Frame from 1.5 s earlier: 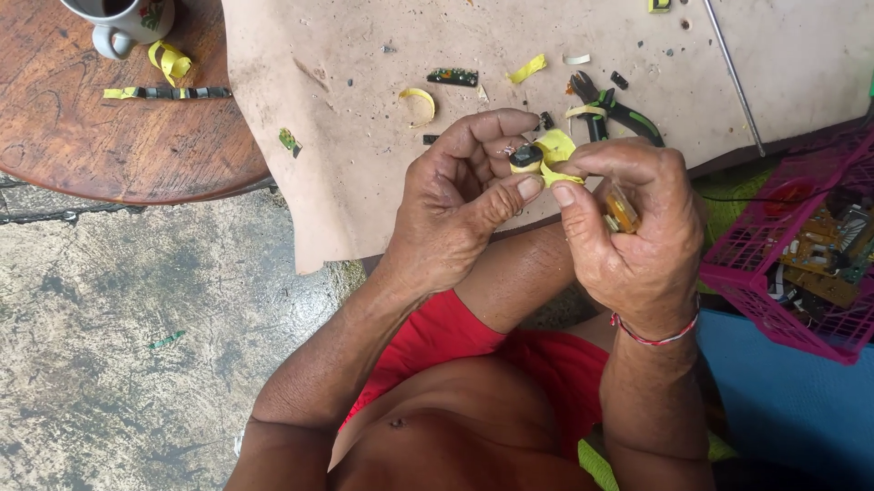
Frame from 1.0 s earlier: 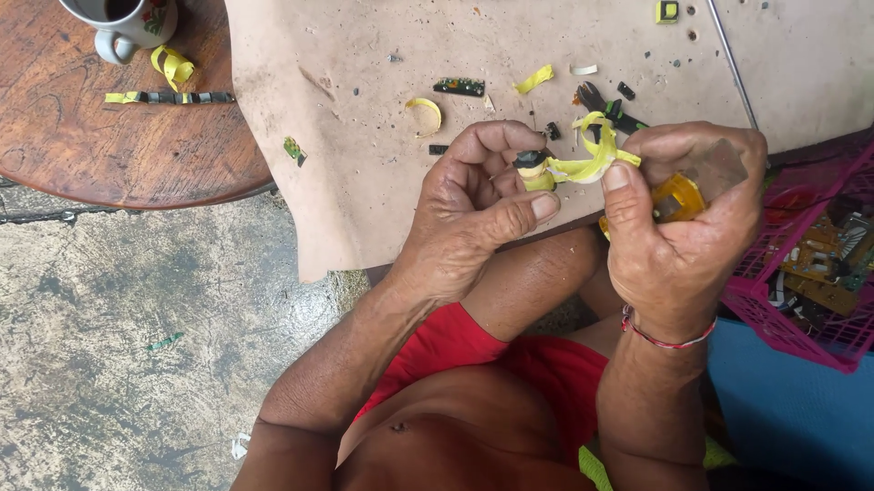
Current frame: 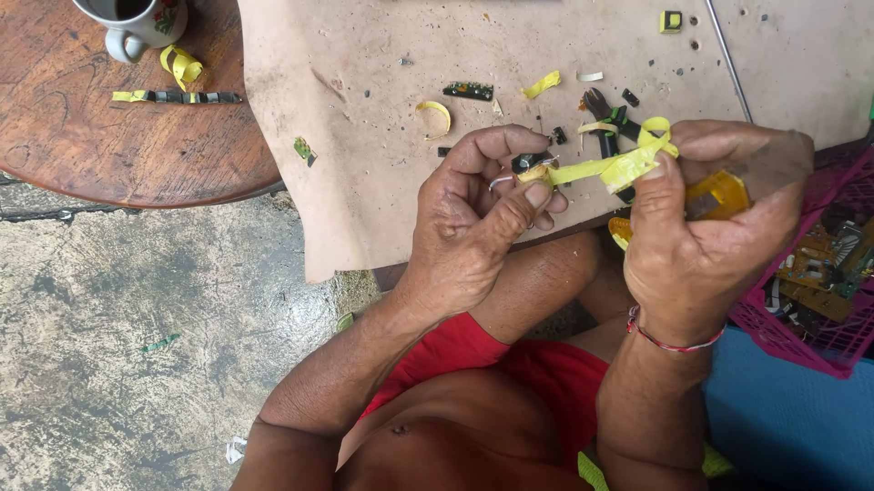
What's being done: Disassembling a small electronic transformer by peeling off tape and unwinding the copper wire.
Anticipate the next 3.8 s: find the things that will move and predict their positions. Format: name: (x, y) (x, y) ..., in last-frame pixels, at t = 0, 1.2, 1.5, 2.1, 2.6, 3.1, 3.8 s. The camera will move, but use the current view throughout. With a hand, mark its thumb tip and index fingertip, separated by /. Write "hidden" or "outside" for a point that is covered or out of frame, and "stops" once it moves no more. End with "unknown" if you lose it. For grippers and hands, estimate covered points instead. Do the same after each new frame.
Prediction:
small transformer bobbin: (535, 170) (505, 162) (524, 185) (534, 203) (524, 197) (539, 190) (527, 183)
yellow utility knife: (718, 195) (636, 0) (685, 50) stops
long curled yellow tape strip: (631, 160) (622, 57) (642, 49) stops
short thin copper wire: hidden hidden (541, 181) (558, 198) (556, 195) (566, 207) (612, 180)
left hand: (538, 183)/(537, 142) (519, 180)/(494, 143) (531, 201)/(516, 171) (553, 234)/(530, 186) (523, 196)/(530, 168) (525, 215)/(526, 169) (509, 205)/(513, 161)
right hand: (666, 146)/(700, 152) (629, 13)/outside (541, 190)/(557, 172) (580, 201)/(583, 194) (588, 195)/(590, 195) (608, 210)/(599, 213) (661, 167)/(655, 171)

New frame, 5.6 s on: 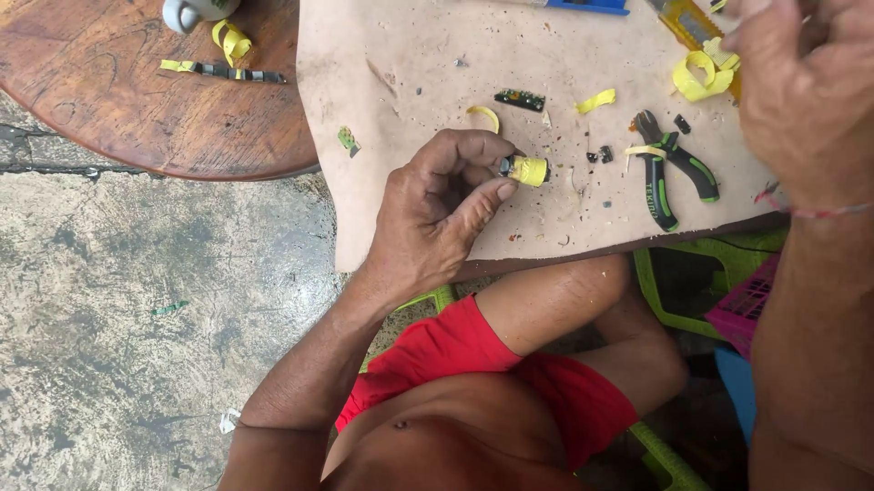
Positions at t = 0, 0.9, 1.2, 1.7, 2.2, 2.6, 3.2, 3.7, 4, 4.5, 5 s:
small transformer bobbin: (526, 169) (528, 173) (524, 178) (526, 179) (500, 164) (505, 166) (509, 160) (513, 175) (518, 175) (520, 180) (513, 182)
yellow utility knife: (691, 27) (691, 27) (691, 27) (691, 27) (691, 27) (691, 27) (822, 84) (574, 237) (563, 230) (563, 225) (593, 232)
left hand: (513, 185)/(507, 159) (511, 203)/(512, 147) (506, 201)/(513, 157) (520, 195)/(522, 151) (501, 177)/(498, 142) (507, 182)/(502, 140) (505, 175)/(511, 133) (509, 193)/(510, 149) (512, 197)/(517, 149) (511, 202)/(527, 166) (505, 196)/(504, 163)
right hand: outside/(746, 32) (546, 190)/(549, 151) (544, 196)/(543, 158) (543, 211)/(553, 171) (824, 52)/(828, 54) (742, 85)/(752, 40) (797, 115)/(778, 104) (586, 270)/(591, 235) (576, 261)/(577, 225) (579, 242)/(576, 216) (603, 254)/(607, 222)

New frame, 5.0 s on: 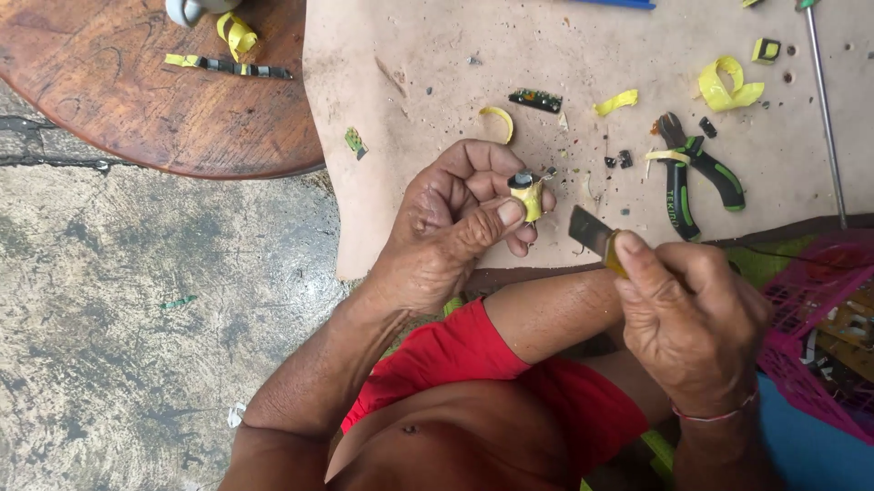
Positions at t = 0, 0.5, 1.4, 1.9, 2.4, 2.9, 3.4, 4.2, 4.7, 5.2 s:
small transformer bobbin: (526, 195) (534, 198) (543, 214) (540, 220) (548, 222) (615, 238) (585, 215) (589, 234) stops
yellow utility knife: (610, 248) (569, 248) (574, 271) (577, 266) (653, 268) (626, 279) (606, 251) (600, 259) (611, 262) (611, 267)
left hand: (517, 211)/(517, 174) (525, 219)/(520, 182) (537, 238)/(534, 197) (532, 237)/(536, 206) (542, 239)/(540, 198) (604, 259)/(609, 222) (586, 241)/(577, 203) (586, 254)/(573, 222) (599, 254)/(585, 242) (593, 257)/(581, 228)
right hand: (619, 268)/(625, 235) (586, 269)/(584, 238) (584, 299)/(586, 259) (590, 285)/(586, 253) (655, 291)/(673, 250) (622, 312)/(636, 259) (608, 284)/(611, 220) (603, 291)/(608, 233) (604, 280)/(611, 230) (625, 296)/(605, 234)

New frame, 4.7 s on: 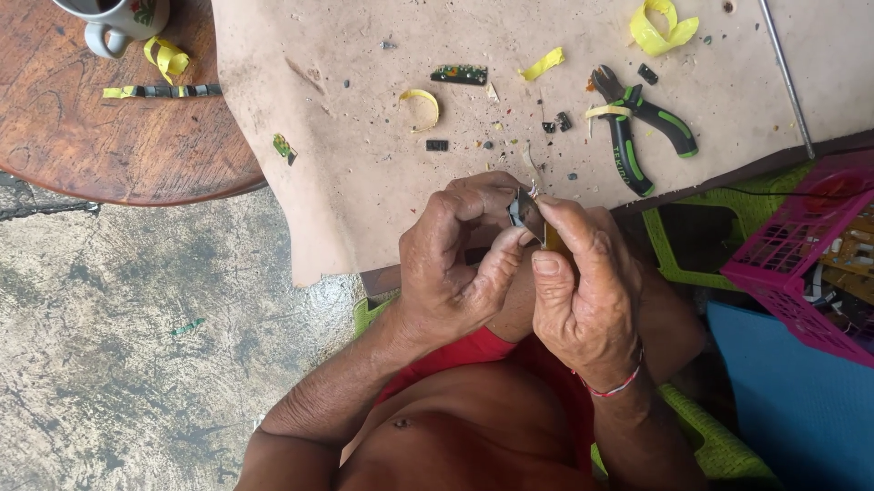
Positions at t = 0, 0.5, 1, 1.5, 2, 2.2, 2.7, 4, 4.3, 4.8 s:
small transformer bobbin: (518, 211) (521, 211) (523, 217) (532, 230) (535, 228) (532, 233) (532, 227) (553, 238) (565, 238) (590, 229)
yellow utility knife: (549, 236) (553, 240) (551, 244) (561, 247) (568, 252) (570, 270) (578, 272) (682, 255) (673, 260) (678, 266)
long yellow tape strip: hidden hidden hidden hidden hidden (547, 239) (555, 235) (585, 234) (595, 228) (616, 219)
left hand: (521, 231)/(508, 221) (521, 234)/(506, 206) (519, 235)/(505, 207) (532, 244)/(521, 222) (534, 250)/(536, 209) (523, 257)/(539, 212) (547, 255)/(535, 213) (560, 263)/(566, 218) (559, 292)/(565, 191) (596, 261)/(558, 230)
right hand: (544, 255)/(548, 202) (568, 268)/(547, 207) (565, 272)/(548, 208) (560, 269)/(556, 216) (572, 278)/(566, 222) (589, 284)/(549, 228) (596, 297)/(552, 288) (618, 225)/(610, 234) (621, 225)/(616, 227) (634, 225)/(632, 230)

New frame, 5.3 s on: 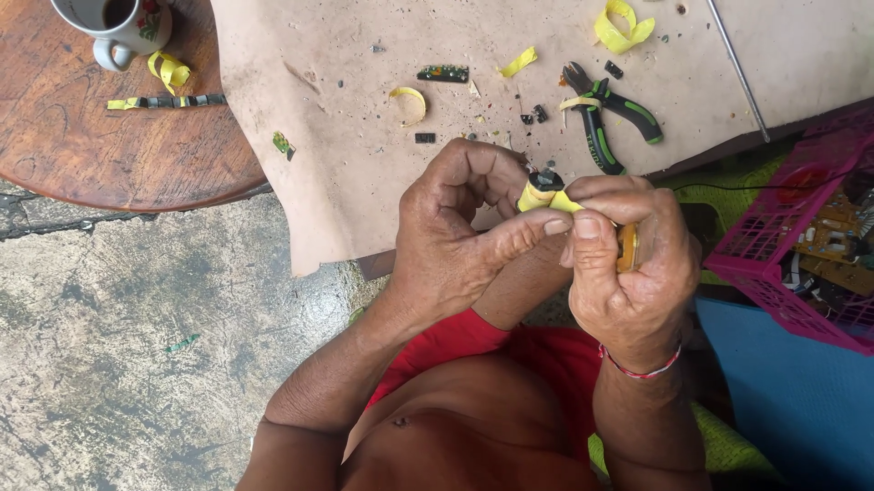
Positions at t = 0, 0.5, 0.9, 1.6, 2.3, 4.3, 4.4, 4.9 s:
small transformer bobbin: (542, 190) (534, 189) (527, 189) (512, 178) (495, 169) (458, 160) (464, 163) (465, 161)
yellow utility knife: (628, 245) (664, 226) (645, 238) (669, 206) (688, 188) hidden hidden hidden
long yellow tape strip: (563, 202) (575, 201) (568, 197) (571, 183) (576, 169) hidden hidden hidden
left hand: (562, 222)/(518, 192) (533, 213)/(539, 160) (558, 231)/(527, 174) (513, 195)/(526, 147) (496, 185)/(513, 139) (468, 176)/(461, 135) (470, 179)/(466, 139) (472, 182)/(452, 147)
right hand: (588, 213)/(594, 213) (617, 194)/(616, 206) (603, 198)/(614, 209) (632, 167)/(642, 182) (644, 146)/(659, 156) unknown

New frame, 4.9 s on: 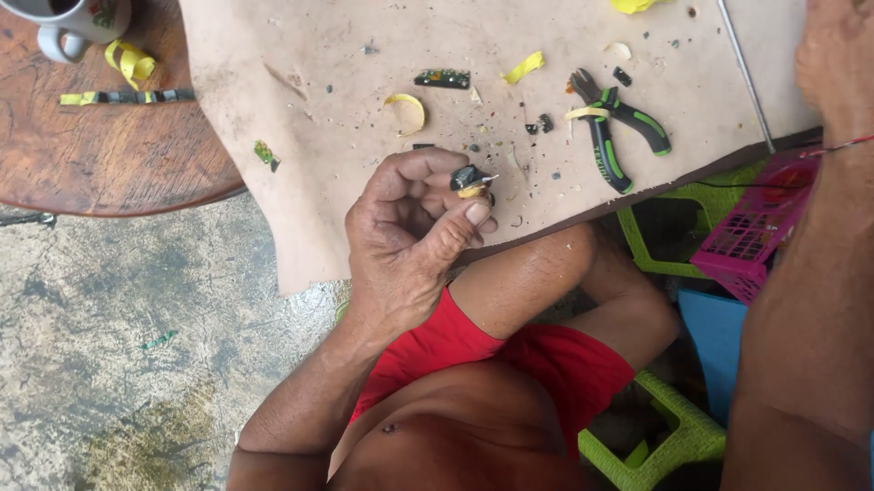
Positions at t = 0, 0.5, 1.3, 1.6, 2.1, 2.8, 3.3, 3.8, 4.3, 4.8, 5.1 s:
small transformer bobbin: (471, 184) (478, 192) (478, 214) (503, 242) (502, 245) (526, 237) (555, 270) (559, 284) (586, 257) (562, 271) (565, 291)
long thin copper wire: (489, 177) (500, 196) (505, 214) (540, 226) (574, 262) (606, 221) (628, 194) (572, 253) (559, 269) (541, 291) (582, 225)
left hand: (479, 208)/(456, 168) (481, 216)/(474, 166) (482, 223)/(487, 188) (476, 245)/(507, 226) (472, 250)/(502, 240) (514, 254)/(525, 231) (525, 271)/(547, 259) (538, 288)/(557, 264) (557, 273)/(578, 251) (542, 281)/(562, 264) (533, 289)/(568, 279)
right hand: (827, 45)/(844, 12) (595, 161)/(597, 137) (537, 214)/(537, 208) (577, 218)/(586, 216) (637, 267)/(654, 264) (567, 282)/(602, 210) (632, 216)/(628, 208) (603, 247)/(601, 243) (561, 295)/(641, 187) (556, 307)/(541, 295) (600, 244)/(594, 245)

